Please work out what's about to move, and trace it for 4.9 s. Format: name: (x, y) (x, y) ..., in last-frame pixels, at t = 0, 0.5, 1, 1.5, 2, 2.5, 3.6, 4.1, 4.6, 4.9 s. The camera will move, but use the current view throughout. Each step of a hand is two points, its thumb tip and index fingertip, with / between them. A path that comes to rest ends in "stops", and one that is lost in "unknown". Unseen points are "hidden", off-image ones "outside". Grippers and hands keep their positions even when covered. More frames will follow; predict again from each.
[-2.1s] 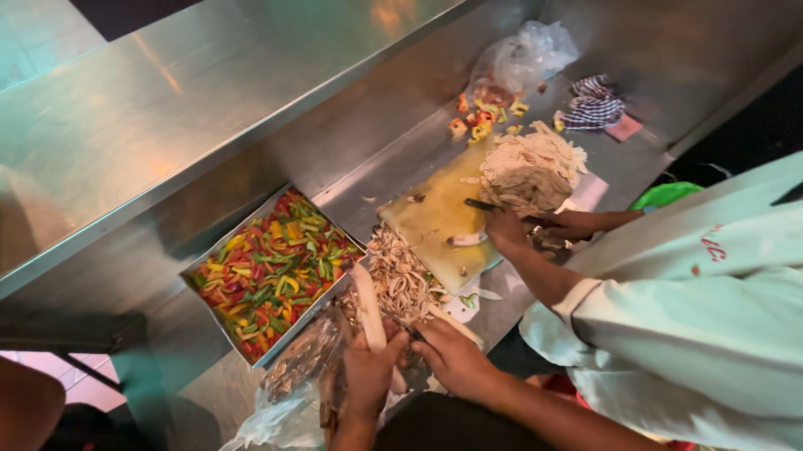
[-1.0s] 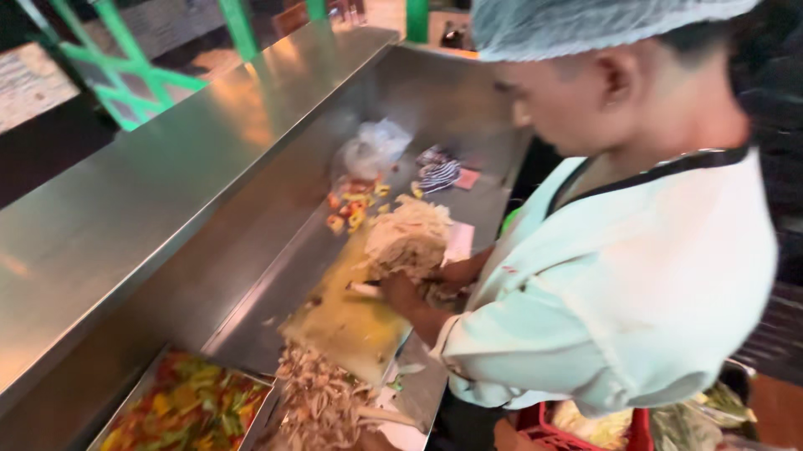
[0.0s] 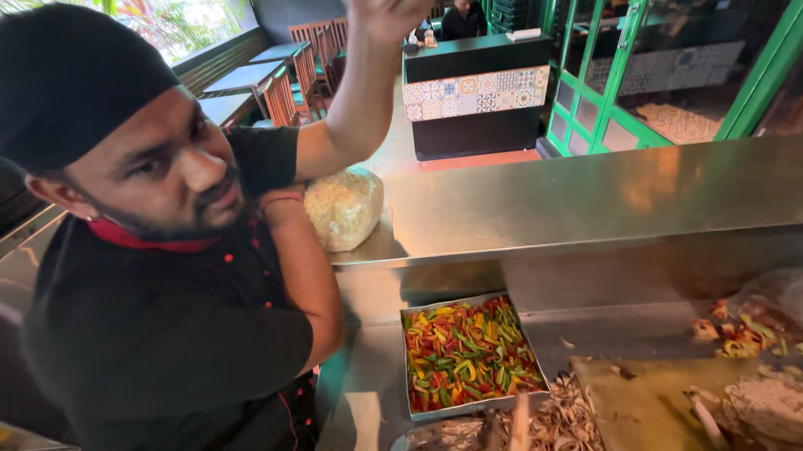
long pale peeled root: (519, 426) (445, 375) (477, 399) (472, 413) (469, 403) (473, 408) (461, 414) (462, 422) (465, 412) (467, 413)
metal vegetable peeler: hidden (499, 406) (482, 408) (500, 386) (511, 390) (499, 387) (492, 387) (477, 403) (473, 420) (466, 420)
left hand: (444, 382)/(440, 376) (450, 398)/(452, 387) (479, 423)/(473, 415) (472, 437)/(460, 427) (471, 423)/(459, 418) (473, 429)/(466, 418) (462, 441)/(460, 436) (461, 447)/(457, 430) (466, 442)/(455, 430) (467, 441)/(456, 436)
right hand: (508, 407)/(507, 404) (497, 414)/(503, 417) (484, 420)/(493, 417) (504, 398)/(518, 397) (508, 399)/(516, 414) (501, 399)/(506, 399) (505, 400)/(502, 408) (484, 409)/(489, 420) (482, 433)/(488, 438) (473, 433)/(481, 431)

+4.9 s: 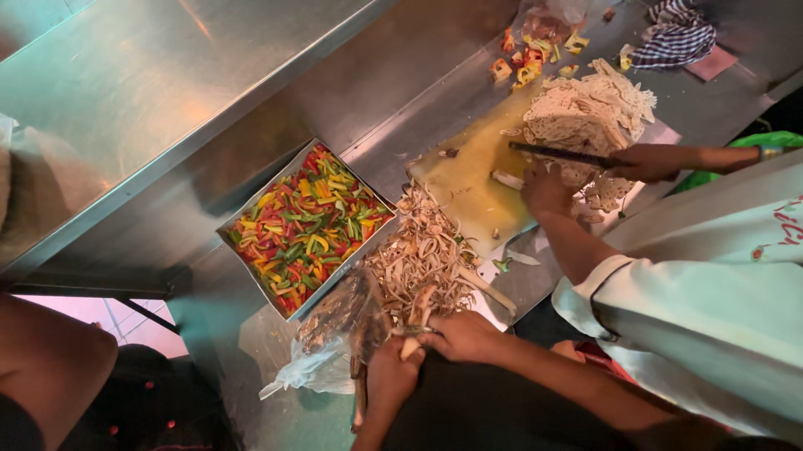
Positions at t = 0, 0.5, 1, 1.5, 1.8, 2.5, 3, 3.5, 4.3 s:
long pale peeled root: (415, 326) (408, 333) (406, 342) (403, 341) (401, 326) (407, 320) (394, 332) (401, 352) (412, 342)
metal vegetable peeler: (417, 331) (435, 298) (434, 295) (426, 294) (428, 323) (415, 320) (424, 302) (409, 338) (440, 291)
left hand: (421, 350)/(411, 348) (417, 360)/(405, 344) (413, 376)/(402, 353) (414, 374)/(396, 345) (413, 362)/(398, 337) (417, 357)/(417, 343) (401, 360)/(393, 341) (402, 356)/(404, 349) (409, 365)/(401, 345)
right hand: (425, 341)/(433, 334) (444, 305)/(452, 317) (442, 299)/(446, 312) (437, 299)/(443, 309) (430, 336)/(441, 330) (423, 335)/(433, 330) (437, 304)/(437, 306) (418, 349)/(431, 344) (449, 302)/(457, 311)

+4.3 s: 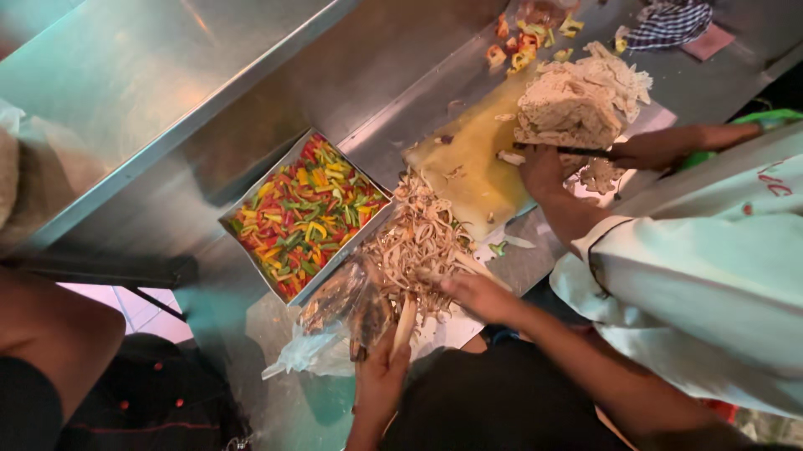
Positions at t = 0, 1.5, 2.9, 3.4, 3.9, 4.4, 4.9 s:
long pale peeled root: (404, 328) (433, 237) stops
metal vegetable peeler: (434, 281) (431, 321) (415, 326) (440, 303) (434, 314) (431, 317) (414, 286)
long brown-skinned root: hidden hidden hidden hidden (361, 341) (344, 388) (394, 344)
left hand: (404, 353)/(397, 334) (409, 313)/(417, 300) (400, 322)/(404, 330) (355, 343)/(353, 352) (362, 356)/(354, 348) (331, 425)/(334, 425) (399, 373)/(403, 347)
right hand: (442, 291)/(451, 300) (439, 324)/(426, 295) (421, 337)/(420, 319) (439, 322)/(452, 309) (431, 328)/(451, 321) (430, 335)/(442, 321) (397, 304)/(401, 290)

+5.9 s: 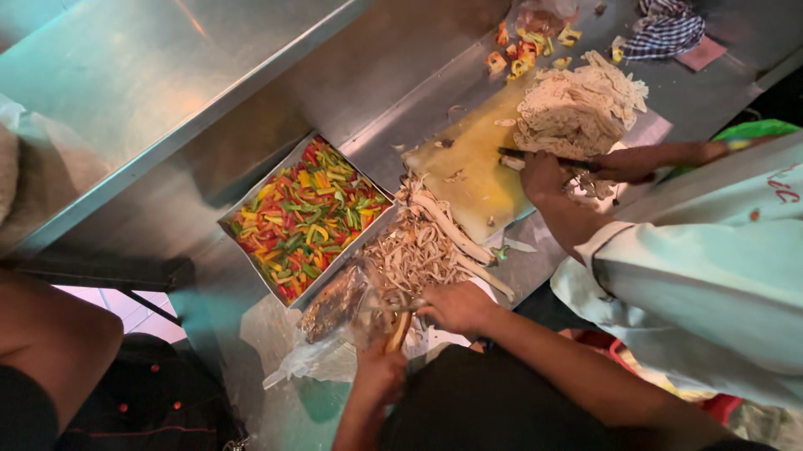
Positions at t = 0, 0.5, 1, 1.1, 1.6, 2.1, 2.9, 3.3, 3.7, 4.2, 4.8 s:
metal vegetable peeler: (412, 306) (464, 263) (421, 310) (424, 303) (425, 305) (406, 337) (426, 294) (410, 332) (431, 280) (444, 264) (433, 272)
long brown-skinned root: (399, 331) (388, 347) (405, 323) (412, 331) (410, 340) (398, 332) (386, 320) (403, 316) (403, 324) (406, 330) (394, 317)
left hand: (405, 358)/(403, 344) (385, 372)/(382, 367) (423, 351)/(413, 327) (428, 359)/(418, 334) (424, 362)/(417, 344) (411, 361)/(409, 339) (399, 346)/(395, 329) (421, 359)/(414, 340) (419, 356)/(408, 338) (414, 367)/(410, 352) (404, 345)/(403, 326)
right hand: (425, 312)/(437, 301) (452, 266)/(465, 264) (424, 320)/(433, 320) (432, 312)/(441, 313) (429, 315)/(441, 316) (418, 336)/(425, 337) (431, 298)/(437, 306) (418, 344)/(429, 340) (441, 287)/(448, 297) (447, 272)/(455, 281) (442, 281)/(444, 286)

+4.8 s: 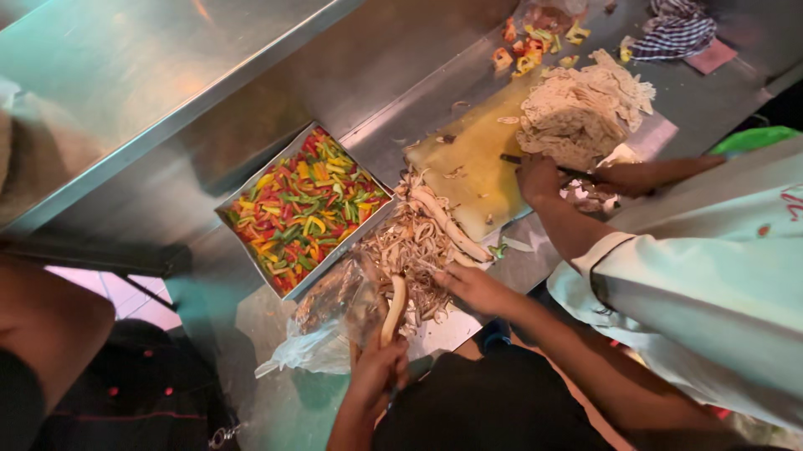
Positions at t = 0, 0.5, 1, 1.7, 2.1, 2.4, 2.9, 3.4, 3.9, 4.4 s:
metal vegetable peeler: (434, 271) (402, 326) (401, 323) (402, 328) (431, 274) (440, 277) (428, 281) (432, 287) (421, 303) (421, 312)
long brown-skinned root: (394, 314) (404, 310) (400, 316) (399, 324) (399, 321) (415, 327) (416, 329) (422, 336) (407, 338) (404, 334)
left hand: (403, 342)/(402, 323) (407, 336)/(405, 329) (420, 348)/(409, 326) (416, 357)/(406, 332) (410, 349)/(407, 337) (412, 353)/(411, 335) (415, 360)/(411, 338) (413, 359)/(408, 335) (409, 364)/(406, 344) (405, 360)/(404, 339)
right hand: (443, 279)/(445, 284) (413, 331)/(424, 331) (416, 331)/(423, 327) (413, 337)/(424, 335) (440, 288)/(441, 294) (445, 280)/(455, 292) (438, 285)/(443, 295) (441, 289)/(446, 297) (432, 311)/(439, 312) (433, 316)/(445, 315)

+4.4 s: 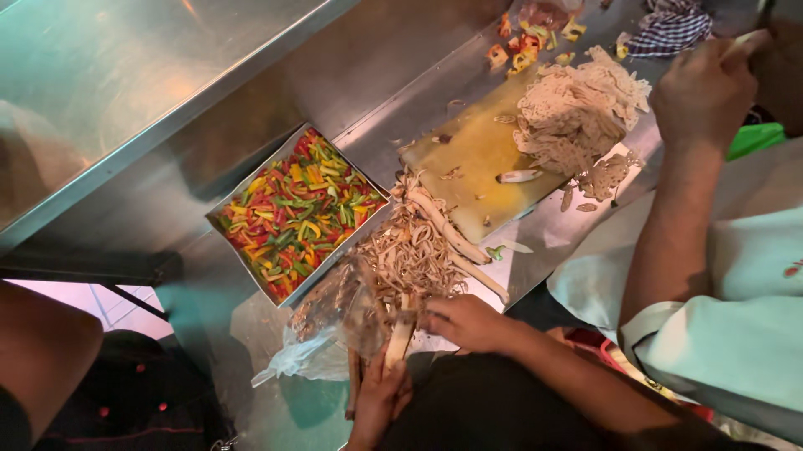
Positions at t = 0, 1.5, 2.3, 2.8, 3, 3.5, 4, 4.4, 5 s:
metal vegetable peeler: (415, 316) (406, 289) (411, 334) (406, 332) (437, 272) (427, 279) (435, 274) (410, 312) (402, 324)
long brown-skinned root: (399, 338) (381, 323) (405, 323) (402, 330) (399, 335) (406, 344) (406, 336) (388, 331) (397, 341)
left hand: (401, 365)/(399, 343) (374, 331)/(390, 333) (423, 377)/(413, 341) (422, 388)/(409, 339) (424, 393)/(411, 356) (426, 393)/(414, 363) (427, 394)/(416, 356) (401, 364)/(406, 354) (418, 380)/(413, 356)
right hand: (427, 320)/(440, 318) (414, 301)/(426, 306) (426, 339)/(434, 336) (418, 336)/(428, 333) (436, 277)/(446, 292) (429, 283)/(439, 296) (439, 282)/(444, 290) (422, 317)/(432, 323) (411, 336)/(423, 333)

